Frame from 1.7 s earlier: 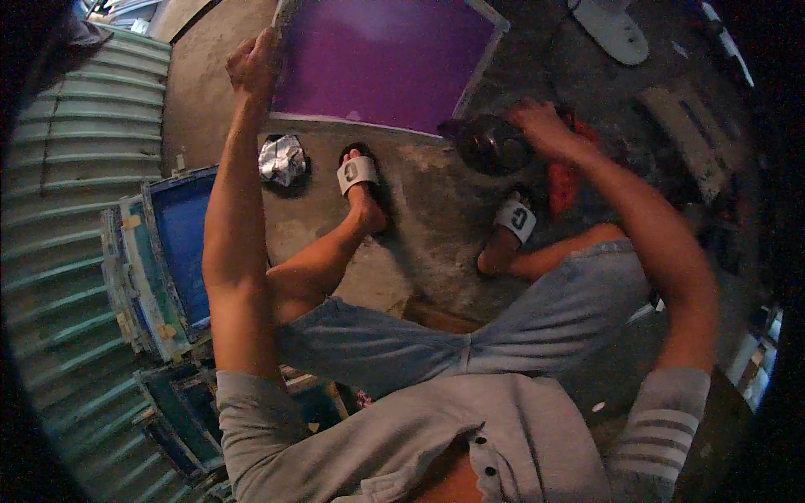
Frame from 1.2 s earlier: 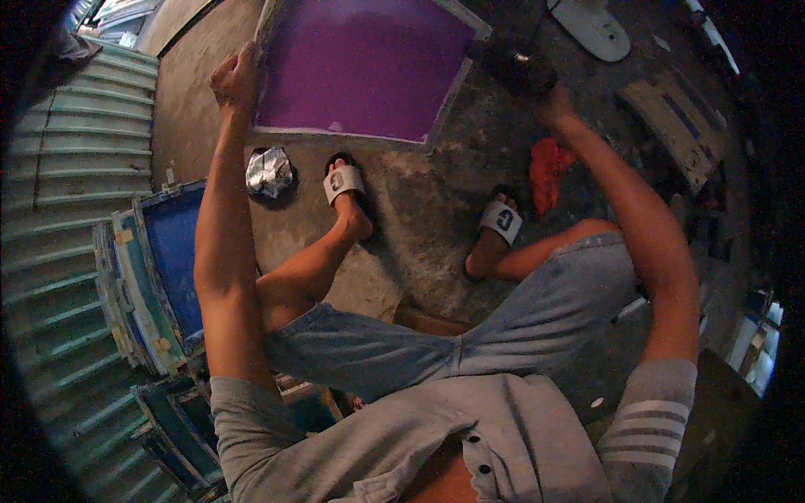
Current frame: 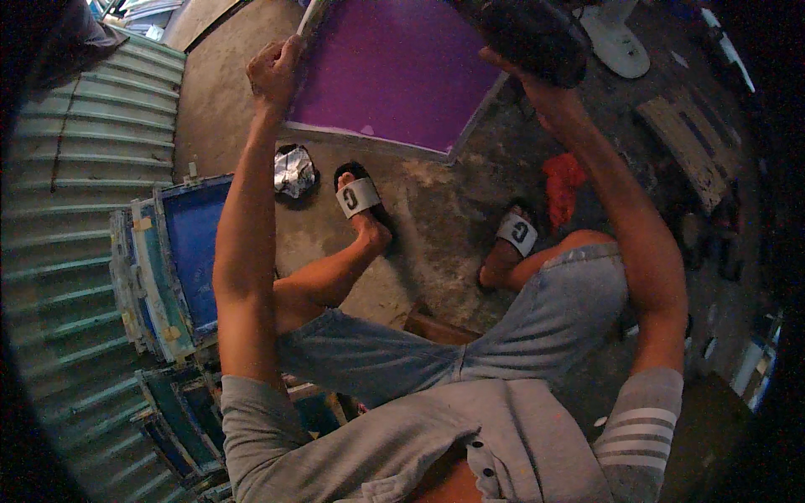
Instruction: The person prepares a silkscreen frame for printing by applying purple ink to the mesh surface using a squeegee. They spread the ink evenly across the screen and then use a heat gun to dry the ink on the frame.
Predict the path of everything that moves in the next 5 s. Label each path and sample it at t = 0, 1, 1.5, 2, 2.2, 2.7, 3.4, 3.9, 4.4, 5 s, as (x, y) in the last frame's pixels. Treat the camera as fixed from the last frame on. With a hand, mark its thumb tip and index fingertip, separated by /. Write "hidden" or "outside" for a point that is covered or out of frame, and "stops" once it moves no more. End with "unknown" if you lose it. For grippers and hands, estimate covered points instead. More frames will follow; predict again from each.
purple silkscreen frame: (392, 73) (386, 70) (398, 69) (404, 63) (379, 56) (415, 61) (398, 61) (401, 56) (408, 50) (401, 51)
black hair dryer (heat gun): (528, 35) (502, 82) (547, 60) (608, 49) (609, 45) (573, 40) (531, 64) (555, 44) (553, 35) (503, 53)
left hand: (294, 41)/(294, 44) (296, 43)/(297, 43) (352, 29)/(347, 13) (373, 17)/outside outside (345, 18)/(331, 20) (331, 13)/(315, 17) (332, 9)/(314, 13) (334, 6)/(321, 9) (320, 4)/(311, 7)
right hand: (499, 62)/(491, 26) (505, 113)/(498, 86) (536, 86)/(537, 60) (578, 68)/(577, 58) (581, 61)/(577, 52) (545, 75)/(549, 54) (493, 109)/(500, 82) (515, 80)/(519, 52) (504, 77)/(517, 41) (503, 112)/(496, 79)

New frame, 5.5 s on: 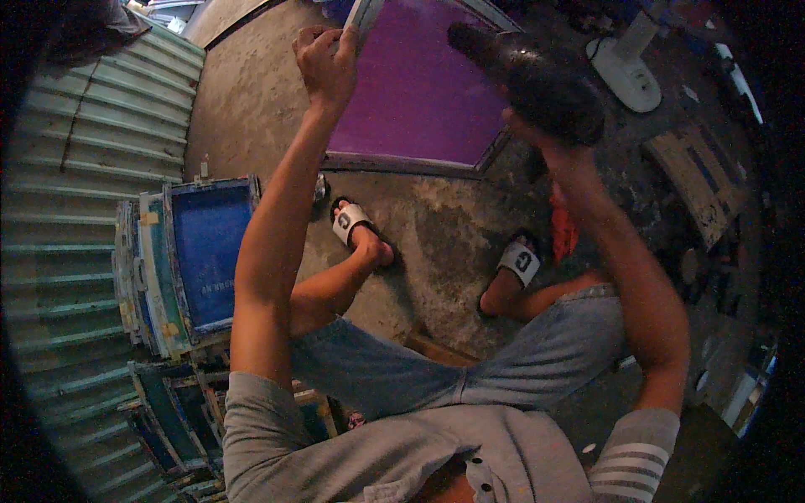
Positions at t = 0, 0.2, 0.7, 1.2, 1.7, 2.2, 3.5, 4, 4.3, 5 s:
black hair dryer (heat gun): (543, 88) (549, 83) (561, 82) (545, 75) (531, 96) (554, 82) (503, 98) (500, 90) (485, 112) (485, 138)
left hand: (353, 31)/(343, 34) (348, 30)/(339, 35) (346, 31)/(336, 35) (343, 31)/(335, 32) (340, 30)/(330, 32) (341, 32)/(332, 34) (335, 30)/(328, 31) (333, 32)/(323, 31) (338, 26)/(332, 27) (330, 29)/(323, 37)
right hand: (508, 122)/(519, 91) (514, 117)/(526, 93) (523, 108)/(537, 86) (506, 114)/(515, 84) (502, 135)/(511, 109) (518, 114)/(531, 92) (494, 154)/(493, 125) (492, 140)/(493, 114) (478, 160)/(479, 122) (483, 177)/(475, 139)

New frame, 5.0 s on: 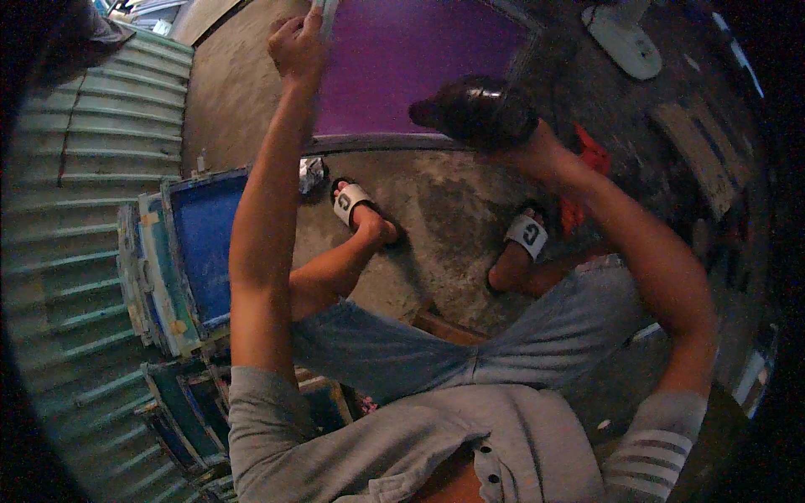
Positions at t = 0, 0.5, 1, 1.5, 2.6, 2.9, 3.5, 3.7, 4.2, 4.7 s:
black hair dryer (heat gun): (481, 111) (553, 61) (560, 41) (563, 38) (565, 58) (566, 46) (565, 43) (571, 49) (553, 68) (525, 103)
left hand: (314, 13)/(308, 21) (299, 24)/(294, 38) (294, 25)/(292, 38) stops
right hand: (482, 151)/(471, 113) (523, 92)/(527, 73) (525, 74)/(530, 54) (529, 71)/(529, 57) (533, 84)/(530, 83) (533, 79)/(532, 66) (534, 73)/(534, 56) (540, 73)/(540, 63) (533, 99)/(534, 88) (532, 132)/(525, 107)

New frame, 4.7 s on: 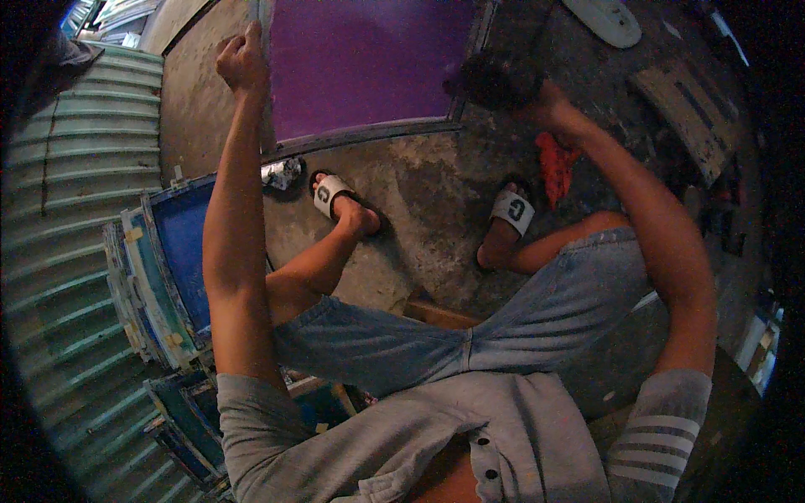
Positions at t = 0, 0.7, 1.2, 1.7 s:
black hair dryer (heat gun): (498, 80) (521, 33) (545, 27) (539, 23)
right hand: (508, 110)/(498, 84) (509, 72)/(511, 46) (515, 54)/(513, 39) (504, 50)/(508, 26)

